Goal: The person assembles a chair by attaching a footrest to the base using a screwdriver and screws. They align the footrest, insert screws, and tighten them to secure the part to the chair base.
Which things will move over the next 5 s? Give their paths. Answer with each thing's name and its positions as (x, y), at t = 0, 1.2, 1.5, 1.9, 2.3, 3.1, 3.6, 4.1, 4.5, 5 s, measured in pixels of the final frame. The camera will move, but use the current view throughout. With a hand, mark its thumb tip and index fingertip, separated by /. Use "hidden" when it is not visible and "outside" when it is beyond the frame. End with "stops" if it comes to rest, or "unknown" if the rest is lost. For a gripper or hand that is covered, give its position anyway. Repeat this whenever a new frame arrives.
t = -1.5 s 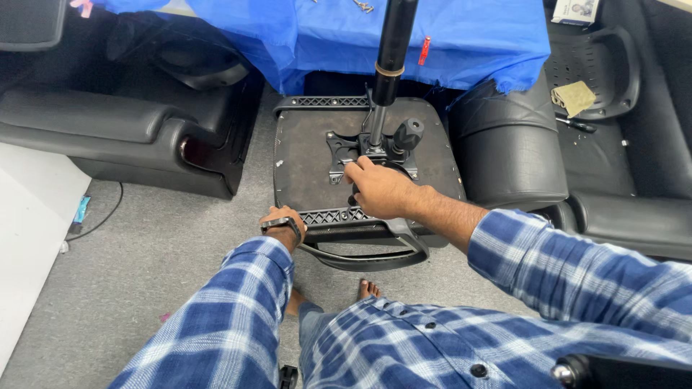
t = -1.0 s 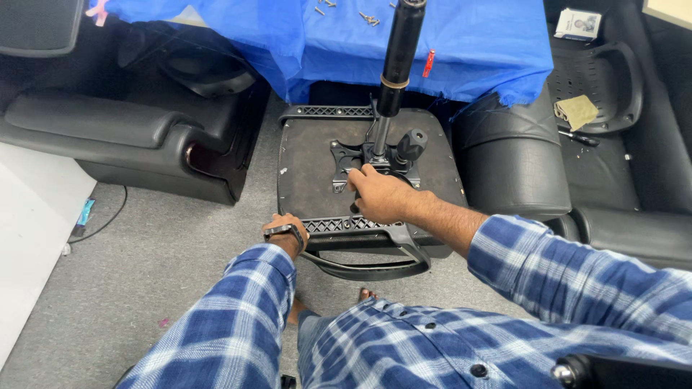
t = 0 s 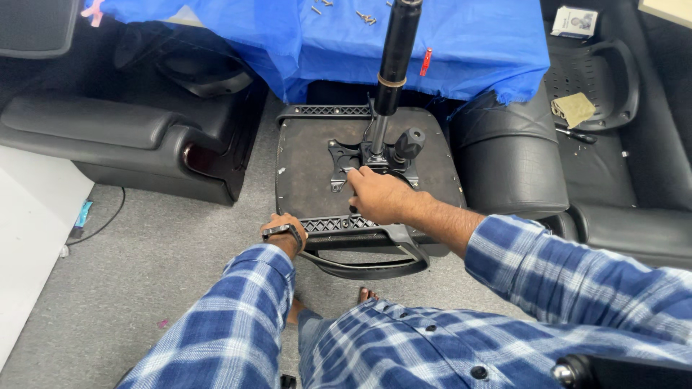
right hand: (354, 203)/(357, 187) (350, 199)/(358, 182) (351, 202)/(356, 187) (360, 207)/(350, 189) (357, 206)/(357, 186) (354, 204)/(358, 189) (357, 202)/(362, 189) (364, 207)/(360, 190) (368, 209)/(356, 194) (358, 201)/(368, 189)

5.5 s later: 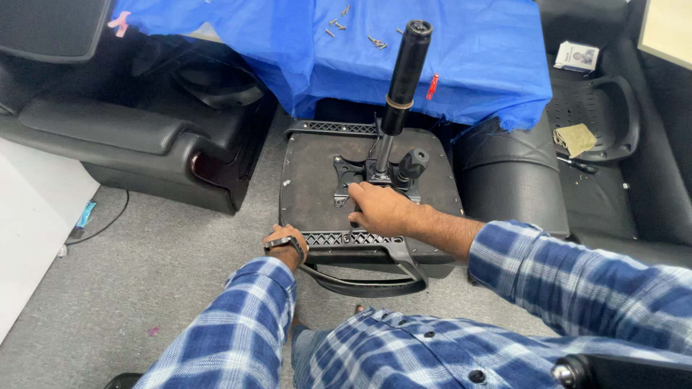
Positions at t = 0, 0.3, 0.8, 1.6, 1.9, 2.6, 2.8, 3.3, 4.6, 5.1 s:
black plastic loop armrest with lattice bracket: (357, 256) (354, 256) (353, 253) (353, 255) (358, 255) (357, 253) (356, 252) (353, 252) (356, 247) (364, 243)
black-handled screwdriver: (355, 219) (359, 216) (356, 214) (355, 217) (359, 216) (355, 218) (354, 218) (355, 213) (355, 208) (366, 207)
left hand: (300, 251)/(284, 235) (299, 251)/(288, 239) (295, 257)/(290, 239) (300, 247)/(285, 228) (302, 247)/(291, 230) (297, 248)/(290, 226) (296, 247)/(289, 224) (294, 246)/(287, 223) (294, 240)/(290, 218) (301, 239)/(292, 213)
right hand: (353, 218)/(359, 206) (365, 219)/(362, 202) (357, 216)/(363, 199) (354, 213)/(360, 199) (358, 212)/(364, 197) (358, 221)/(353, 203) (352, 211)/(356, 199) (356, 216)/(357, 200) (363, 210)/(352, 191) (376, 209)/(364, 192)

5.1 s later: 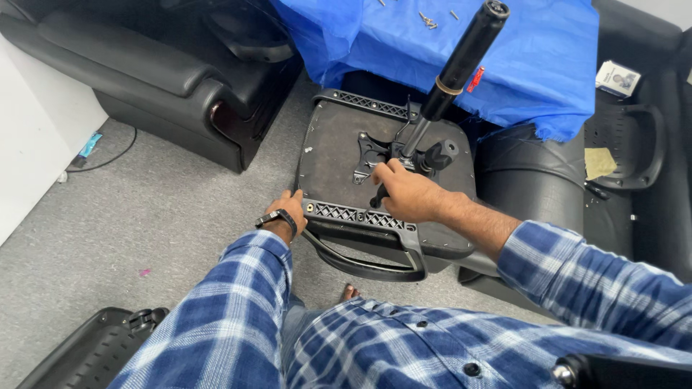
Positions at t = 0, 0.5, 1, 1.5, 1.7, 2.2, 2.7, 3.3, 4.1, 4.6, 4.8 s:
black-handled screwdriver: (378, 197) (376, 197) (374, 196) (373, 195) (374, 197) (373, 197) (377, 196) (382, 196) (382, 198) (380, 195) (393, 181)
right hand: (389, 201)/(378, 181) (384, 200)/(375, 178) (381, 200)/(374, 177) (381, 198)/(377, 176) (372, 189)/(382, 174) (367, 183)/(377, 174) (374, 189)/(387, 177) (381, 192)/(391, 176) (371, 187)/(397, 180) (377, 186)/(390, 173) (388, 173)/(404, 161)

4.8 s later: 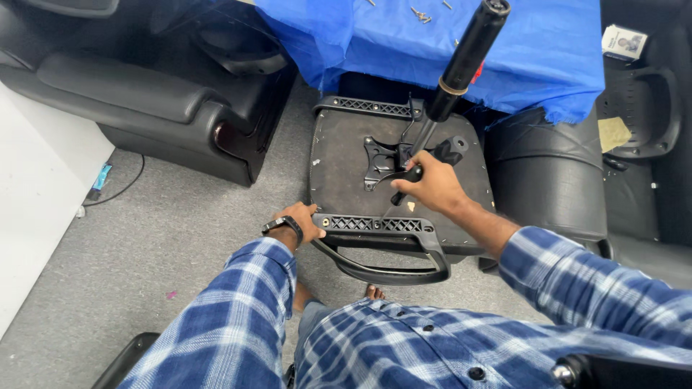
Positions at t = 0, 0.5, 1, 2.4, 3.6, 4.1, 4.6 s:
black chair seat with gas lift cylinder: (400, 174) (395, 154) (381, 153) (108, 127) (69, 91) (66, 85) (98, 84)
black plastic loop armrest with lattice bracket: (384, 240) (382, 225) (366, 227) (130, 209) (134, 185) (143, 182) (161, 186)
black-handled screwdriver: (402, 191) (433, 162) (415, 158) (180, 116) (130, 86) stops
left hand: (323, 234)/(313, 206) (329, 201)/(310, 205) (321, 194)/(301, 207) (41, 162)/(35, 180) (49, 160)/(47, 184) (60, 167)/(61, 193) (76, 168)/(72, 193)
right hand: (397, 184)/(413, 169) (430, 129)/(442, 117) (412, 116)/(415, 116) (154, 53)/(164, 55) (101, 39)/(110, 31) (95, 41)/(103, 34) (100, 36)/(114, 33)

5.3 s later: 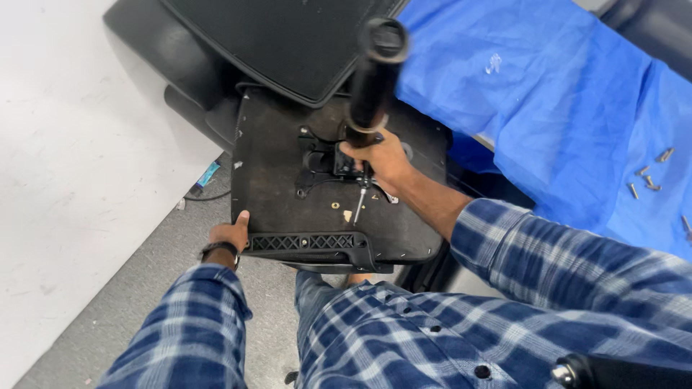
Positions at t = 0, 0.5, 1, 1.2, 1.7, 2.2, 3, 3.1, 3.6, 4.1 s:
black-handled screwdriver: (365, 182) (363, 189) (382, 269) (371, 242) (373, 247) (370, 245) (409, 281) (413, 278) (440, 270) (490, 307)
left hand: (245, 213)/(231, 231) (242, 210)/(220, 219) (237, 217)/(239, 238) (257, 213)/(260, 226) (259, 212)/(263, 222) (254, 210)/(261, 222) (244, 208)/(249, 214) (253, 207)/(256, 211) (325, 240)/(328, 245) (418, 229)/(415, 232)
right hand: (342, 149)/(349, 140) (341, 152)/(351, 144) (358, 229)/(368, 225) (349, 256)/(375, 230) (348, 256)/(378, 242) (346, 256)/(378, 242) (377, 249)/(382, 253) (378, 248)/(383, 252) (407, 230)/(412, 237) (485, 251)/(485, 262)

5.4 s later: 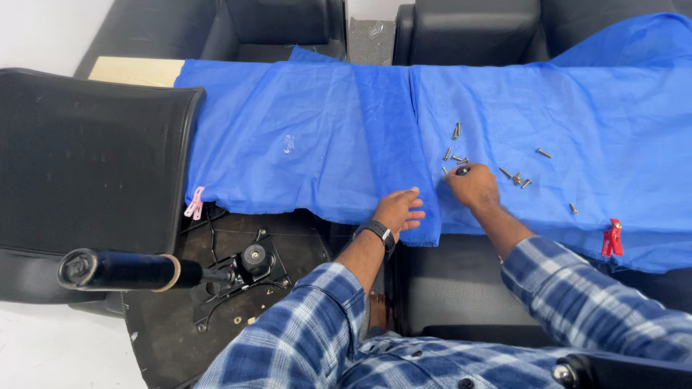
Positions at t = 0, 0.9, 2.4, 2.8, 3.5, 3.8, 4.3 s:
black plastic loop armrest with lattice bracket: (215, 387) (215, 387) (229, 368) (230, 366) (226, 365) (226, 363) (241, 356)
black-handled screwdriver: (463, 172) (335, 342) outside outside outside outside (229, 381)
small metal screw: (446, 171) (296, 315) outside hidden hidden hidden (199, 334)
left hand: (416, 190)/(416, 192) (291, 318)/(298, 304) (133, 388)/(170, 380) (167, 370)/(183, 364) (158, 375)/(175, 370) (158, 375)/(177, 371) (164, 369)/(182, 369)
right hand: (448, 175)/(456, 173) (291, 322)/(295, 317) outside outside outside outside (214, 337)/(215, 341)

